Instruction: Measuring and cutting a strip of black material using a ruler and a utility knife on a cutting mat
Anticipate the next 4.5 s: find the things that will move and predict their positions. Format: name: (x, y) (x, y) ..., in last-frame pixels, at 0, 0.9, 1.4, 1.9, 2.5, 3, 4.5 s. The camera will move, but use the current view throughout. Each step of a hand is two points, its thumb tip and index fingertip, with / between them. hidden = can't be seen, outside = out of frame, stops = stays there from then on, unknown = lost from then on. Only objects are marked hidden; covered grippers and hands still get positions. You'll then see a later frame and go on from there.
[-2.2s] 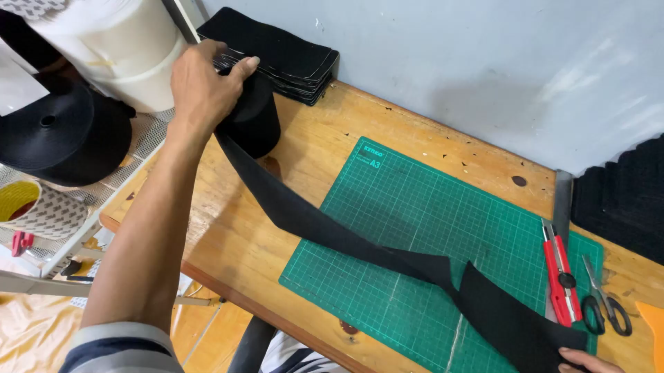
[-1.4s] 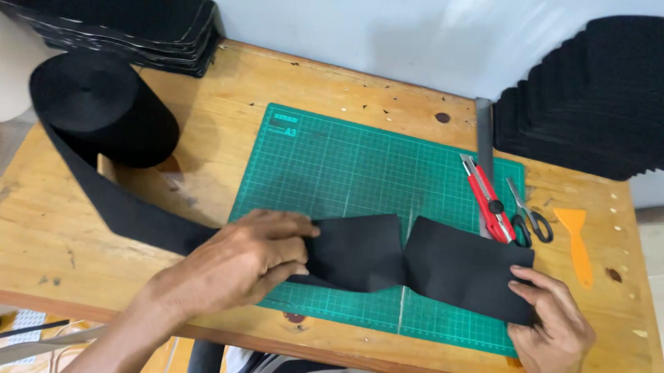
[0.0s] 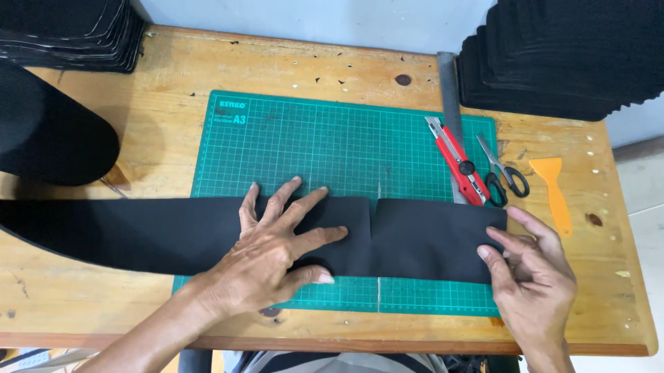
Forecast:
black material strip: (223, 234) (229, 223) (244, 216) (247, 217) (255, 218) (246, 218) (253, 218)
rectangular black piece of material: (438, 240) (459, 244) (473, 242) (472, 240) stops
red utility knife: (458, 163) (458, 163) (458, 163) (458, 163) (458, 163) (454, 152) (512, 145)
left hand: (331, 277)/(346, 236) (349, 272)/(366, 228) (364, 261)/(382, 219) (361, 265)/(380, 229) (365, 263)/(382, 227) (367, 264)/(383, 226) (359, 265)/(399, 252)
right hand: (487, 246)/(494, 228) (509, 251)/(504, 232) (516, 257)/(507, 235) (520, 246)/(500, 228) (514, 192)/(520, 180) (451, 173)/(470, 145) (506, 165)/(519, 116)

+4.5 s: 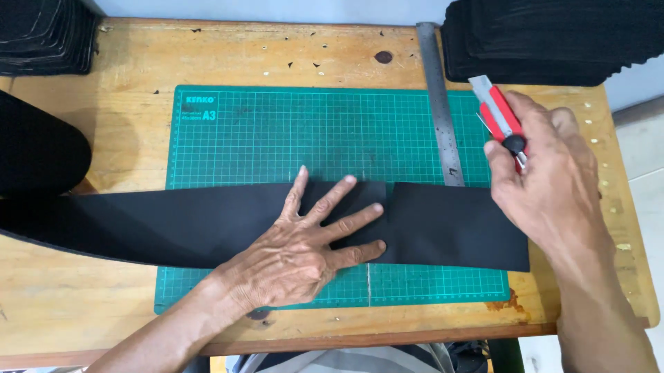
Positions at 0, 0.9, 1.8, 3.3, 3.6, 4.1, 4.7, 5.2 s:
black material strip: (228, 223) (231, 226) (243, 233) (254, 229) (251, 231) (261, 232) (189, 207) (199, 212)
rectangular black piece of material: (454, 226) (454, 226) (409, 157) (409, 126) (410, 138) (404, 162) (445, 189) (463, 199)
red utility knife: (501, 122) (478, 198) (464, 106) (472, 116) stops
steel ruler: (440, 106) (440, 106) (440, 106) (440, 106) (440, 106) (444, 97) (440, 122) (527, 159)
black-handled scissors: (499, 153) (499, 153) hidden (507, 141) (496, 127) (516, 146) stops
left hand: (345, 261)/(385, 246) (362, 265)/(362, 221) (320, 181)/(330, 166) (334, 176)/(313, 160) (335, 181)/(322, 161) (324, 213)/(313, 155) (352, 228)/(355, 166) (372, 233)/(356, 184)
right hand: (495, 144)/(507, 89) (474, 226)/(489, 183) (462, 157)/(480, 102) (510, 156)/(516, 152) (484, 152)/(494, 151) (468, 210)/(483, 177) (481, 219)/(477, 190) (492, 274)/(499, 247)

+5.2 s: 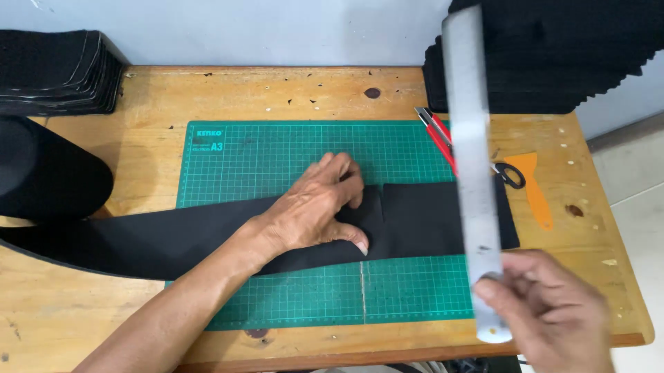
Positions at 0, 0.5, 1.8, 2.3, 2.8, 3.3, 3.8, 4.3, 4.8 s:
black material strip: (207, 233) (221, 234) (247, 229) (243, 231) (243, 232) (241, 234) (235, 236) stops
rectangular black piece of material: (436, 220) (436, 220) (452, 212) stops
red utility knife: (440, 138) (440, 138) (440, 138) (440, 138) (440, 138) (440, 138) (445, 136) (495, 141) (420, 248)
steel ruler: (475, 176) (382, 231) (411, 220) (409, 221) (409, 221) (408, 224) (403, 231) stops
left hand: (366, 251)/(350, 206) (376, 248)/(373, 203) (387, 267)/(376, 204) (387, 266)/(375, 207) (390, 267)/(378, 209) (389, 267)/(377, 209) (382, 262)/(377, 211) stops
right hand: (478, 287)/(483, 261) (402, 287)/(426, 264) (478, 235)/(507, 210) (481, 233)/(512, 207) (481, 231)/(513, 205) (503, 212)/(528, 201) (445, 156)/(455, 139) (465, 169)/(505, 143) (405, 271)/(411, 223)

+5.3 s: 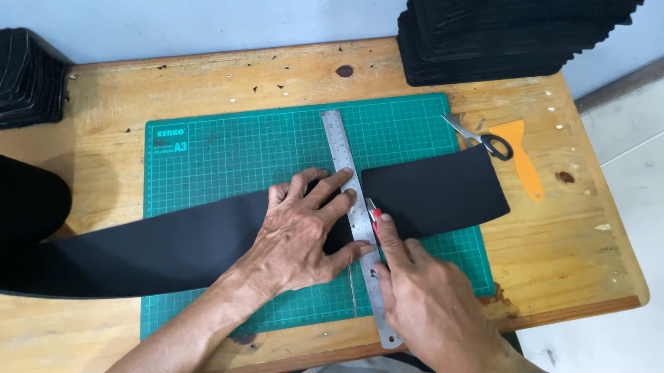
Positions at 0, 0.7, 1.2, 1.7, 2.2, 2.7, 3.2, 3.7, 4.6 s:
red utility knife: (379, 223) (378, 223) (380, 230) (396, 268) (390, 241) (382, 240) (413, 302) (386, 238) (391, 248)
right hand: (374, 270)/(381, 213) (375, 275)/(382, 219) (385, 288)/(382, 233) (404, 333)/(397, 270) (382, 265)/(384, 211) (382, 301)/(384, 239) (415, 340)/(405, 267) (382, 269)/(384, 213) (390, 280)/(392, 220)

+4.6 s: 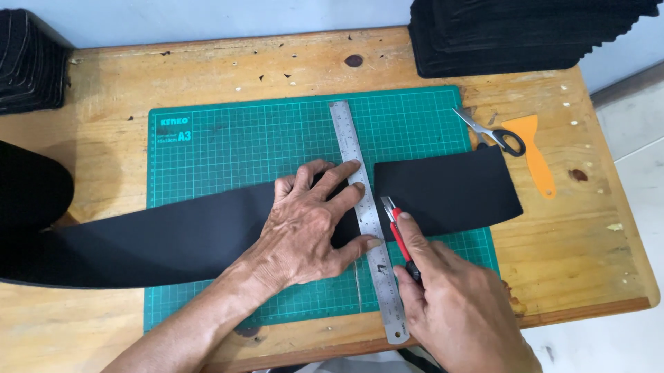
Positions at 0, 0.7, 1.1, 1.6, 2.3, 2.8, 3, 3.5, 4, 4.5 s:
black material strip: (197, 238) (200, 237) (199, 239) (200, 238) (191, 240) (186, 231) (249, 224) (213, 232) (219, 233) (220, 230)
roll of black material: (33, 186) (33, 186) (33, 186) (33, 186) (33, 186) (33, 186) (33, 186) (33, 186) (33, 186) outside
rectangular black piece of material: (449, 192) (449, 192) (449, 192) (449, 192) (470, 238) hidden hidden hidden hidden hidden
red utility knife: (402, 241) (389, 233) (391, 233) (431, 304) (544, 219) outside (547, 213) (554, 213) stops
steel ruler: (369, 223) (369, 221) (369, 221) (370, 222) (363, 226) (364, 225) (364, 225) (360, 224) (384, 147) (393, 158)
left hand: (375, 246)/(364, 195) (375, 244)/(365, 193) (376, 245)/(364, 196) (374, 245)/(364, 194) (363, 247)/(353, 190) (315, 256)/(302, 177) (278, 256)/(263, 177) (181, 238)/(143, 204) (178, 228)/(147, 208) outside
right hand: (398, 273)/(401, 213) (386, 269)/(390, 214) (391, 299)/(395, 233) (437, 343)/(417, 265) (525, 238)/(557, 217) (624, 262)/(658, 235) (529, 224)/(547, 185) (362, 288)/(359, 242) (400, 221)/(399, 200) (376, 220)/(333, 201)

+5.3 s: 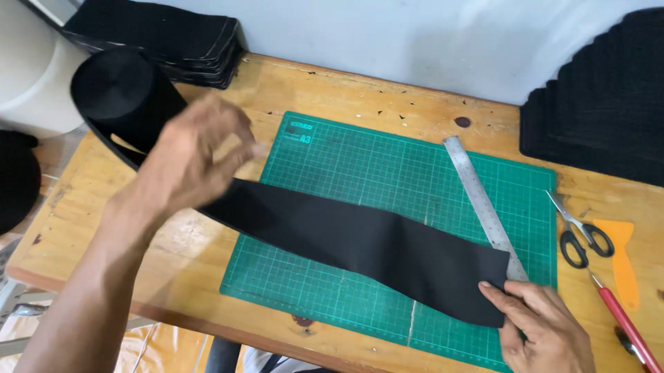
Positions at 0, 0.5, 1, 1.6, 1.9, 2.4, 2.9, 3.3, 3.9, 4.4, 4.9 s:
black material strip: (348, 236) (343, 233) (340, 215) (350, 218) (368, 227) (388, 232) (389, 236) (386, 236) (401, 239) (408, 243) (407, 241)
steel ruler: (486, 212) (486, 212) (492, 205) (478, 190) (494, 177) (502, 194) stops
left hand: (261, 149)/(247, 148) (290, 237)/(295, 208) (379, 272)/(405, 242) (390, 287)/(419, 248) (397, 295)/(428, 251) (408, 284)/(432, 250) (408, 288)/(430, 249) (453, 289)/(441, 259) (510, 318)/(537, 271) stops
right hand: (518, 316)/(482, 282) (520, 308)/(492, 278) (528, 294)/(498, 260) (535, 234)/(516, 216) (550, 203)/(542, 194) (531, 276)/(535, 250) (536, 293)/(529, 274) (514, 309)/(529, 275) (534, 326)/(540, 301) (561, 325)/(555, 309) (553, 324)/(548, 314)

